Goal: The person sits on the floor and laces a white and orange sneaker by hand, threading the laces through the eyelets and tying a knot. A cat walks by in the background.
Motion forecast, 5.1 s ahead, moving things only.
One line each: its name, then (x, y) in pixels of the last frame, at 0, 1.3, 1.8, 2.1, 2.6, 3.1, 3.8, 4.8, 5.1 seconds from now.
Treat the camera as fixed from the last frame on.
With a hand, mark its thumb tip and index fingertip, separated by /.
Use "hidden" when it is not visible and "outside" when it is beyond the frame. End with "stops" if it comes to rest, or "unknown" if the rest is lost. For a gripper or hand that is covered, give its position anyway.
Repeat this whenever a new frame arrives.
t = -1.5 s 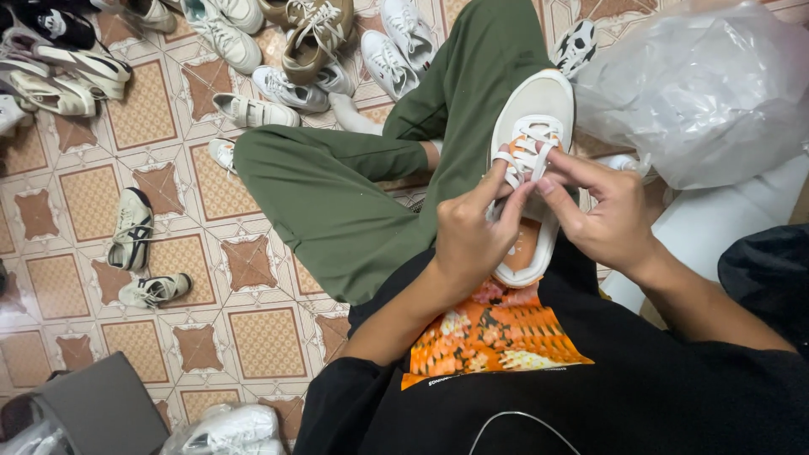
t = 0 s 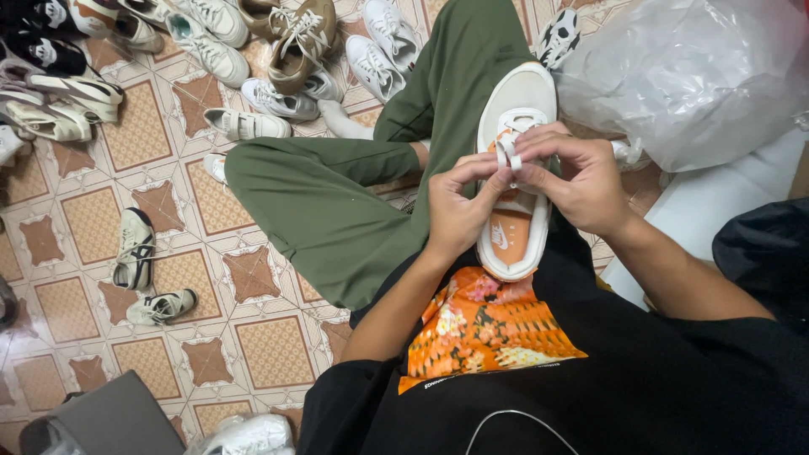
white and orange sneaker: (516, 171) (516, 169) (518, 168) (516, 171) (514, 175) (512, 175) (516, 187) (523, 189) (517, 187)
left hand: (512, 171)/(510, 167) (509, 172)/(507, 165) (509, 175)/(515, 162) (504, 186)/(521, 170) (515, 174)/(518, 169) (500, 163)/(501, 169) (502, 196)/(524, 199) (495, 189)/(513, 188) (493, 185)/(496, 185)
right hand: (510, 169)/(514, 163) (520, 181)/(524, 184) (518, 178)/(518, 178) (517, 178)/(521, 176) (517, 174)/(525, 168) (505, 177)/(518, 159) (511, 190)/(507, 191) (504, 194)/(517, 191) (512, 200)/(512, 181)

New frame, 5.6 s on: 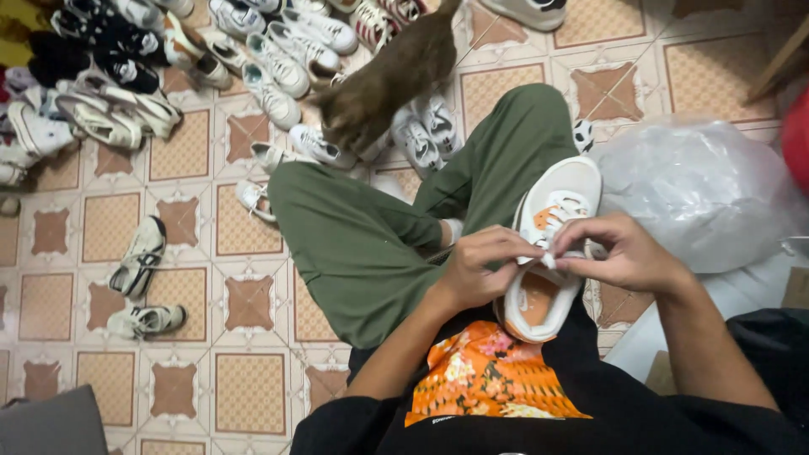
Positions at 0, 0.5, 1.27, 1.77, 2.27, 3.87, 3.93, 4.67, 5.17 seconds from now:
white and orange sneaker: (551, 249) (551, 253) (561, 249) (555, 222) (417, 199) (270, 244) (269, 242) (258, 234) (258, 234)
white and orange sneaker: (257, 200) (257, 200) (257, 200) (257, 200) (257, 200) (257, 200) (257, 200) (258, 195) (236, 143)
left hand: (516, 266)/(539, 254) (517, 270)/(541, 264) (519, 264)/(537, 256) (535, 264)/(521, 218) (413, 253)/(378, 226) (280, 255)/(262, 252) (278, 254)/(258, 251) (301, 192)/(290, 197) (333, 168)/(321, 178)
right hand: (564, 269)/(561, 258) (582, 269)/(577, 267) (629, 238)/(652, 238) (586, 187)/(603, 191) (635, 140)/(656, 138) unknown

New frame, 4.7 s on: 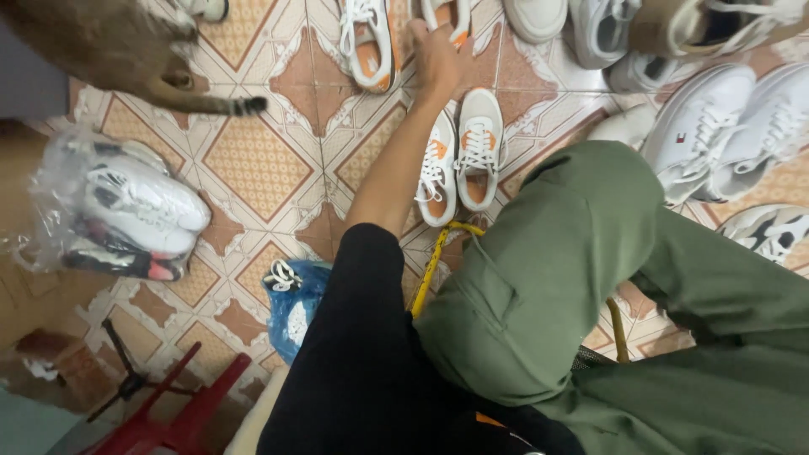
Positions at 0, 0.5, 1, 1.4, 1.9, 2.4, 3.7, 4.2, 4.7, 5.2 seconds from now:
white and orange sneaker: (445, 18) (634, 63) (740, 359) (718, 392) (722, 389) outside outside outside outside outside
left hand: (468, 40)/(449, 30) (597, 149)/(557, 128) (618, 369)/(611, 360) (607, 329)/(594, 281) (628, 275)/(628, 268) (659, 379)/(670, 376) outside outside outside (612, 447)/(621, 450)

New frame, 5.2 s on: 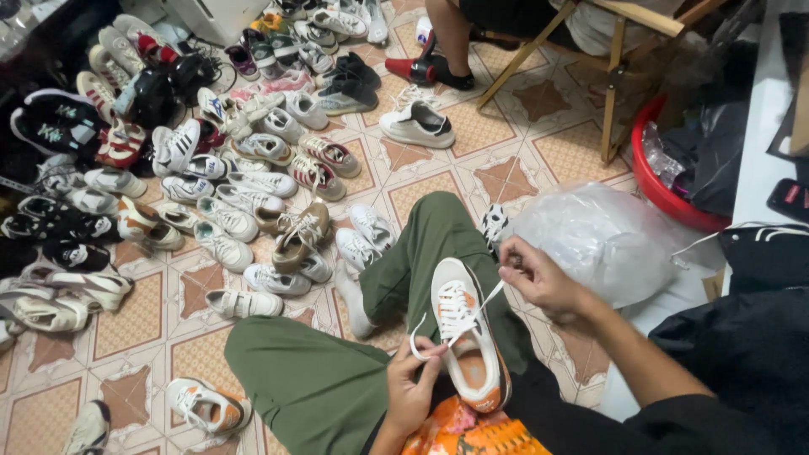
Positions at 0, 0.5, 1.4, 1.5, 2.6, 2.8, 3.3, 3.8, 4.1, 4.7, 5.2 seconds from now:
white and orange sneaker: (468, 334) (473, 320) (463, 307) (468, 308) (465, 311) (465, 311) (459, 312) (460, 313) (464, 324) (468, 331) (470, 331)
left hand: (439, 357)/(448, 352) (451, 344)/(444, 321) (427, 336)/(428, 332) (432, 342)/(434, 339) (443, 320)/(442, 302) (452, 310)/(452, 300) (464, 316)/(453, 300) (453, 315)/(431, 297) (452, 316)/(447, 314) (455, 329)/(452, 320) (454, 322)/(459, 323)
right hand: (502, 273)/(504, 267) (506, 304)/(487, 289) (502, 307)/(498, 305) (520, 303)/(516, 299) (502, 284)/(486, 278) (481, 293)/(470, 286) (472, 302)/(461, 284) (463, 308)/(461, 288) (459, 318)/(457, 308) (464, 323)/(461, 319) (472, 326)/(455, 315)

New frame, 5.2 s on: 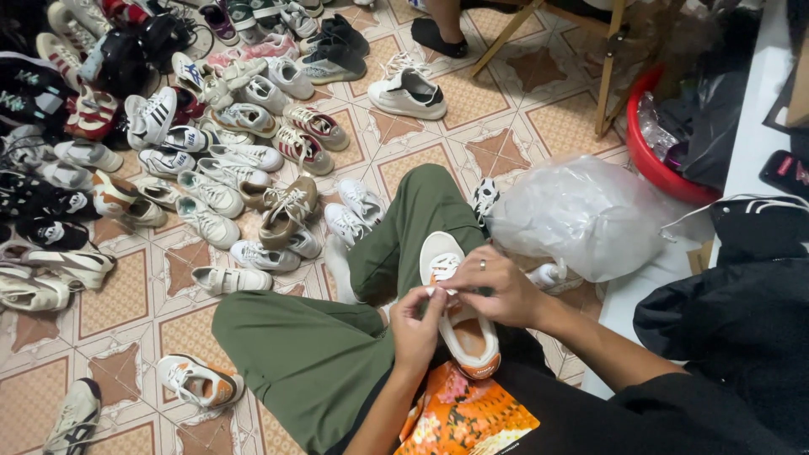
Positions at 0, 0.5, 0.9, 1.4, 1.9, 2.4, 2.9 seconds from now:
left hand: (443, 295)/(448, 297) (437, 294)/(438, 284) (443, 314)/(449, 301) (445, 311)/(447, 303) (447, 316)/(448, 311) (440, 317)/(438, 313) (503, 365)/(480, 338)
right hand: (461, 299)/(444, 288) (449, 300)/(445, 294) (449, 304)/(446, 302) (454, 306)/(451, 300) (464, 287)/(466, 288) (470, 271)/(469, 276) (485, 254)/(475, 252)

